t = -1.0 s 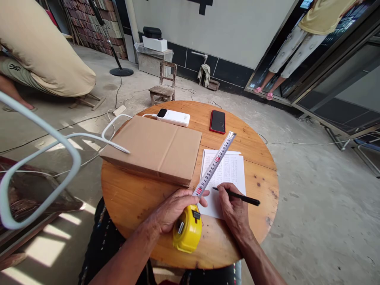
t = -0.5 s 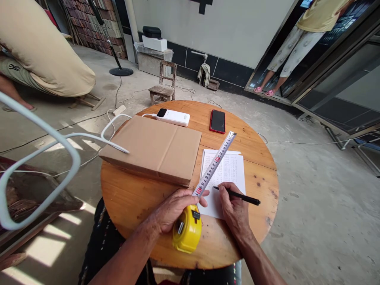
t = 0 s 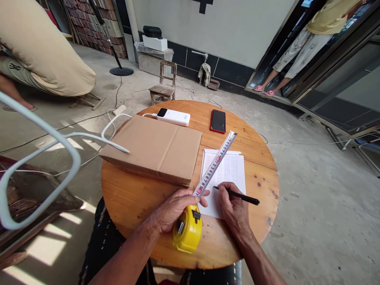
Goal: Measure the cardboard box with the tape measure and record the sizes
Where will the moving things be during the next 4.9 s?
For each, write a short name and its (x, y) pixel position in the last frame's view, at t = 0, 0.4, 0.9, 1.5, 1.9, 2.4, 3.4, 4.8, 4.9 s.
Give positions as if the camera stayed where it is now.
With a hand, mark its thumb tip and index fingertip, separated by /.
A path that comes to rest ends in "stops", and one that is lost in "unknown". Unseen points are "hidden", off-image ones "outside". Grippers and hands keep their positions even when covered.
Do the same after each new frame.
yellow tape measure: (188, 229) (188, 229) (188, 229) (190, 232) (196, 226) stops
black pen: (237, 195) (237, 195) (240, 196) (247, 190) (248, 189) (251, 192) (240, 195) (248, 196) (245, 195)
left hand: (200, 199)/(207, 206) (200, 200)/(207, 206) (200, 199)/(207, 206) (202, 201)/(209, 207) (210, 199)/(214, 205) stops
right hand: (222, 187)/(218, 190) (221, 187)/(218, 190) (224, 187)/(220, 191) (230, 181)/(227, 185) (231, 180)/(227, 185) (231, 183)/(229, 188) (223, 188)/(220, 192) (230, 185)/(227, 182) (228, 187)/(225, 181)

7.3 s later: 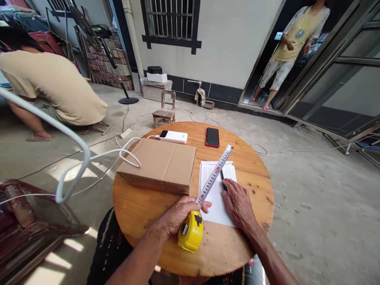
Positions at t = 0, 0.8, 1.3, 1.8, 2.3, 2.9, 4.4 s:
yellow tape measure: (191, 231) (190, 234) (189, 230) (190, 237) (181, 258) (138, 271) (91, 270)
left hand: (202, 207)/(207, 212) (201, 207)/(207, 214) (199, 203)/(204, 209) (198, 209)/(203, 214) (191, 220)/(195, 226) (148, 233)/(158, 240) (102, 236)/(116, 233)

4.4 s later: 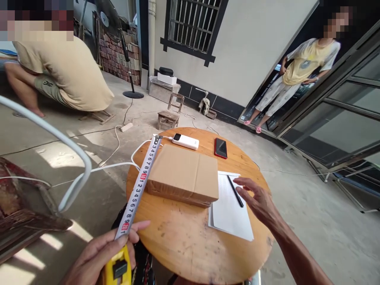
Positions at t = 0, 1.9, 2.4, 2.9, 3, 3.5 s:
yellow tape measure: (118, 268) (122, 272) (128, 275) (134, 278) (135, 279) outside
brown cardboard box: (182, 176) (182, 178) (183, 191) stops
right hand: (238, 187)/(234, 182) (204, 174)/(209, 159) (205, 194)/(217, 170) (206, 188)/(217, 166) stops

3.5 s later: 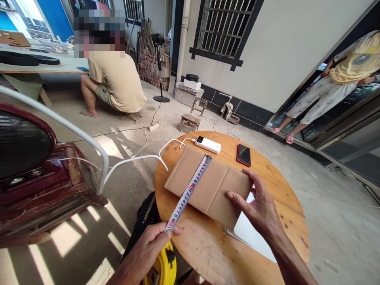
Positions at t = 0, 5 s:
brown cardboard box: (208, 188) (189, 220)
right hand: (230, 191)/(242, 172) (235, 224)/(232, 207)

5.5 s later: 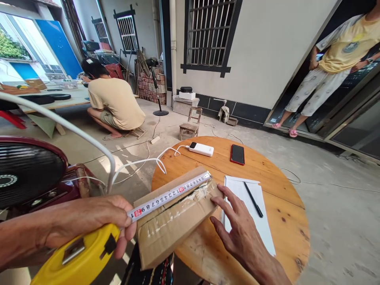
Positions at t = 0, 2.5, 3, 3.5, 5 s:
yellow tape measure: (78, 257) (107, 232) (126, 224) (130, 240) (166, 265)
brown cardboard box: (177, 215) (190, 187) (198, 178) (192, 184) (188, 173)
left hand: (133, 219)/(134, 233) (135, 197)/(137, 210) (145, 190)/(148, 201) (150, 206)/(151, 218) (180, 232)/(186, 243)
right hand: (220, 217)/(213, 200) (209, 204)/(209, 163) (215, 194)/(215, 167) (216, 218)/(204, 204) unknown

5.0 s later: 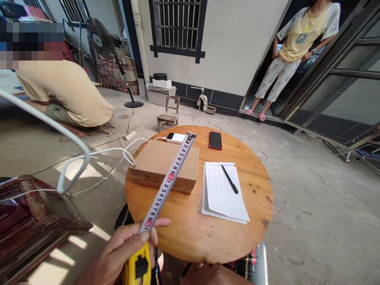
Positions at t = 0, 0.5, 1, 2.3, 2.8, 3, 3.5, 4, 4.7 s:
yellow tape measure: (138, 267) (150, 268) (176, 256) (202, 239) (199, 236) stops
black pen: (230, 179) (230, 179) (230, 179) (230, 179) (231, 180) (246, 193) (275, 204) (267, 209) (257, 205)
left hand: (153, 228)/(162, 237) (163, 233)/(168, 249) (186, 224)/(187, 233) (207, 210)/(210, 217) stops

